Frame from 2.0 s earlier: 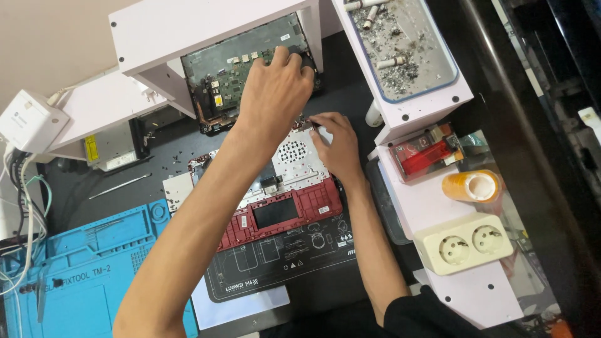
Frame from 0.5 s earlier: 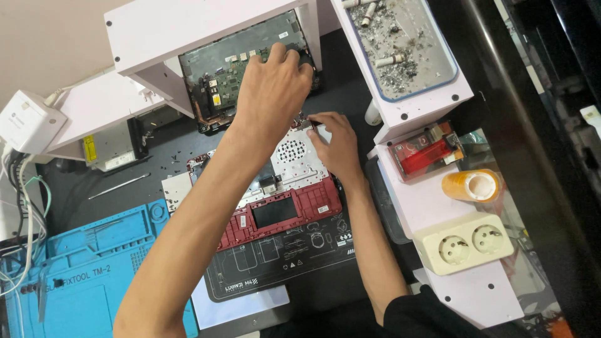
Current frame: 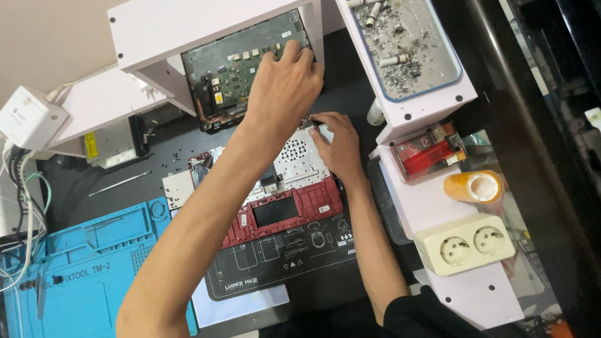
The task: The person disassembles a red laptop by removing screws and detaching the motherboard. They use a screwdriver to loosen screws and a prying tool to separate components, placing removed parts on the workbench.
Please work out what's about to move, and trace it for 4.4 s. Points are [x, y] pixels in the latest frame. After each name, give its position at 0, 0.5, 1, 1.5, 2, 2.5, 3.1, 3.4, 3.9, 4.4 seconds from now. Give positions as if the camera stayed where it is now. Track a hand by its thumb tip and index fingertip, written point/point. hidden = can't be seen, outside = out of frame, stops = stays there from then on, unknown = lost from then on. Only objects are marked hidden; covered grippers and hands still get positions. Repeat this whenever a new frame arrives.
black-handled screwdriver: hidden hidden hidden hidden hidden hidden [285, 95] [272, 107] [212, 146] [139, 158]
left hand: [297, 88]/[302, 75] [309, 85]/[307, 84] [302, 85]/[304, 77] [302, 81]/[300, 78] [301, 82]/[300, 80] [301, 82]/[302, 77] [280, 91]/[280, 89] [271, 107]/[263, 96] [219, 140]/[209, 138] [137, 157]/[134, 154]
right hand: [312, 132]/[313, 117] [311, 131]/[314, 116] [312, 132]/[314, 118] [312, 132]/[314, 117] [312, 132]/[314, 118] [312, 131]/[313, 117] [312, 131]/[313, 116] [309, 126]/[310, 120] [264, 146]/[264, 142] [234, 178]/[227, 162]

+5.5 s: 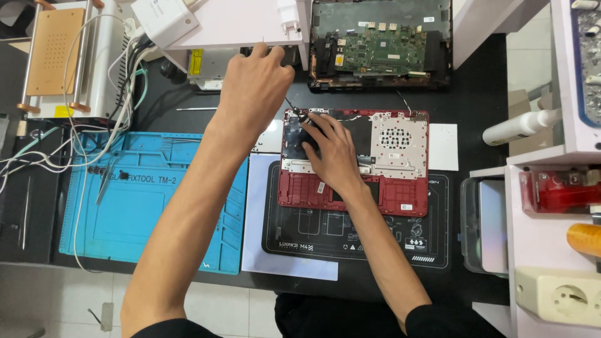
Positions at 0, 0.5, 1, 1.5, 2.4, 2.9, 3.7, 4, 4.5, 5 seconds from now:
black-handled screwdriver: [280, 92] [284, 89] [288, 89] [288, 90] [291, 90] hidden hidden hidden [264, 97] [255, 110]
left hand: [274, 81]/[276, 81] [277, 80]/[279, 79] [283, 81]/[282, 83] [291, 75]/[287, 72] [285, 77]/[288, 70] [291, 73]/[291, 69] [280, 81]/[282, 77] [281, 79]/[282, 78] [266, 100]/[260, 93] [259, 116]/[258, 103]

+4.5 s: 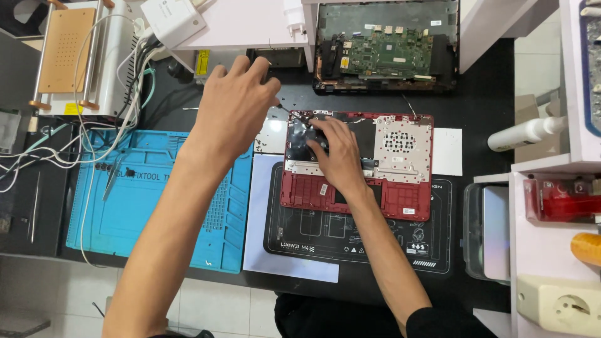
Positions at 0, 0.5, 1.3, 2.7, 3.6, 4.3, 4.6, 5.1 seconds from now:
black-handled screwdriver: [270, 99] [262, 112] [256, 105] [275, 96] [273, 100] [258, 119] [257, 125] [251, 126]
left hand: [273, 102]/[267, 94] [265, 117]/[265, 104] [247, 102]/[250, 96] [270, 85]/[269, 85] [269, 89]/[268, 90] [258, 115]/[242, 114] [256, 123]/[245, 118] [249, 124]/[242, 118]
right hand: [310, 143]/[314, 122] [307, 139]/[314, 135] [302, 154]/[302, 134] [302, 153]/[302, 135] [302, 154]/[302, 135] [306, 145]/[309, 122] [305, 145]/[304, 140] [307, 140]/[302, 138]

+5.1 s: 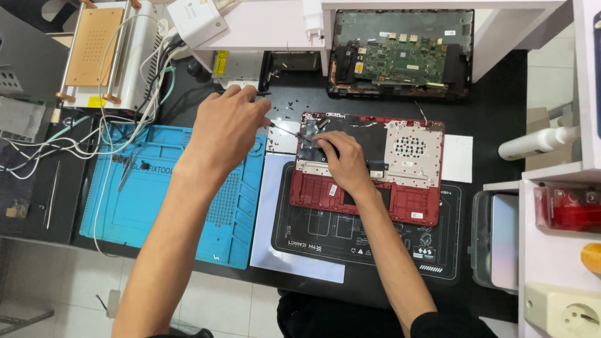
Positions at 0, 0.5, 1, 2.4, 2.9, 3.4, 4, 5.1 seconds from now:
black-handled screwdriver: [269, 123] [279, 120] [276, 97] [294, 96] [296, 95] [296, 94] [265, 143] [270, 186]
left hand: [268, 121]/[261, 115] [278, 119]/[268, 115] [276, 97]/[272, 90] [292, 82]/[290, 83] [290, 83]/[290, 84] [290, 86]/[289, 86] [258, 142]/[249, 147] [262, 188]/[261, 190]
right hand: [321, 141]/[316, 138] [316, 146]/[318, 121] [321, 150]/[322, 134] [328, 144]/[328, 131] [326, 145]/[327, 134] [330, 144]/[328, 133] [329, 137]/[328, 127] [306, 162]/[302, 153]

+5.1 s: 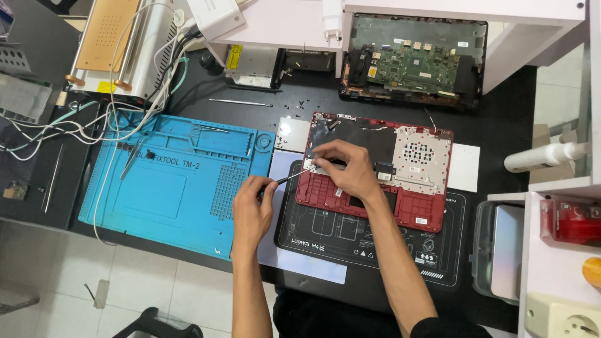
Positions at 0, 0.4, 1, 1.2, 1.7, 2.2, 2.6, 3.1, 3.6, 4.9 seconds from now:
black-handled screwdriver: [281, 181] [259, 202] [267, 215] stops
small metal bracket: [311, 168] [282, 172] [282, 179] stops
left hand: [274, 182]/[272, 184] [255, 211]/[253, 210] [267, 225]/[259, 223] [284, 218]/[271, 210] [330, 194]/[321, 177] [281, 166]/[280, 154] [344, 196]/[339, 174] [348, 202]/[346, 180] [348, 199]/[345, 177] [353, 201]/[351, 179]
right hand: [318, 160]/[315, 151] [317, 162]/[317, 145] [327, 130]/[331, 107] [321, 123]/[323, 111] [326, 118]/[325, 113] [322, 119]/[324, 115] [326, 120]/[324, 113] [318, 122]/[324, 116] [316, 100]/[324, 105] [452, 146]/[457, 135]

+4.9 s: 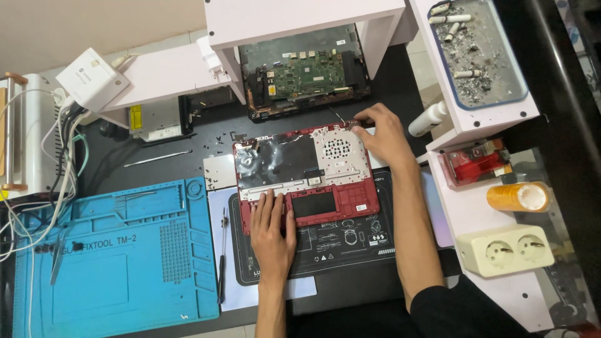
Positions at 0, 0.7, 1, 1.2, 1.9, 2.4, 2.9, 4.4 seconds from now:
left hand: [290, 212]/[280, 193] [290, 210]/[281, 192] [333, 155]/[334, 139] [345, 135]/[349, 122] [366, 139]/[356, 144] [362, 219]/[353, 187] [325, 222]/[327, 207] [335, 219]/[329, 205]
right hand: [355, 130]/[356, 119] [361, 132]/[360, 120] [356, 148]/[370, 126] [359, 149]/[374, 126] [360, 147]/[376, 127] [366, 144]/[374, 124] [373, 146]/[378, 130] [372, 183]/[377, 161]

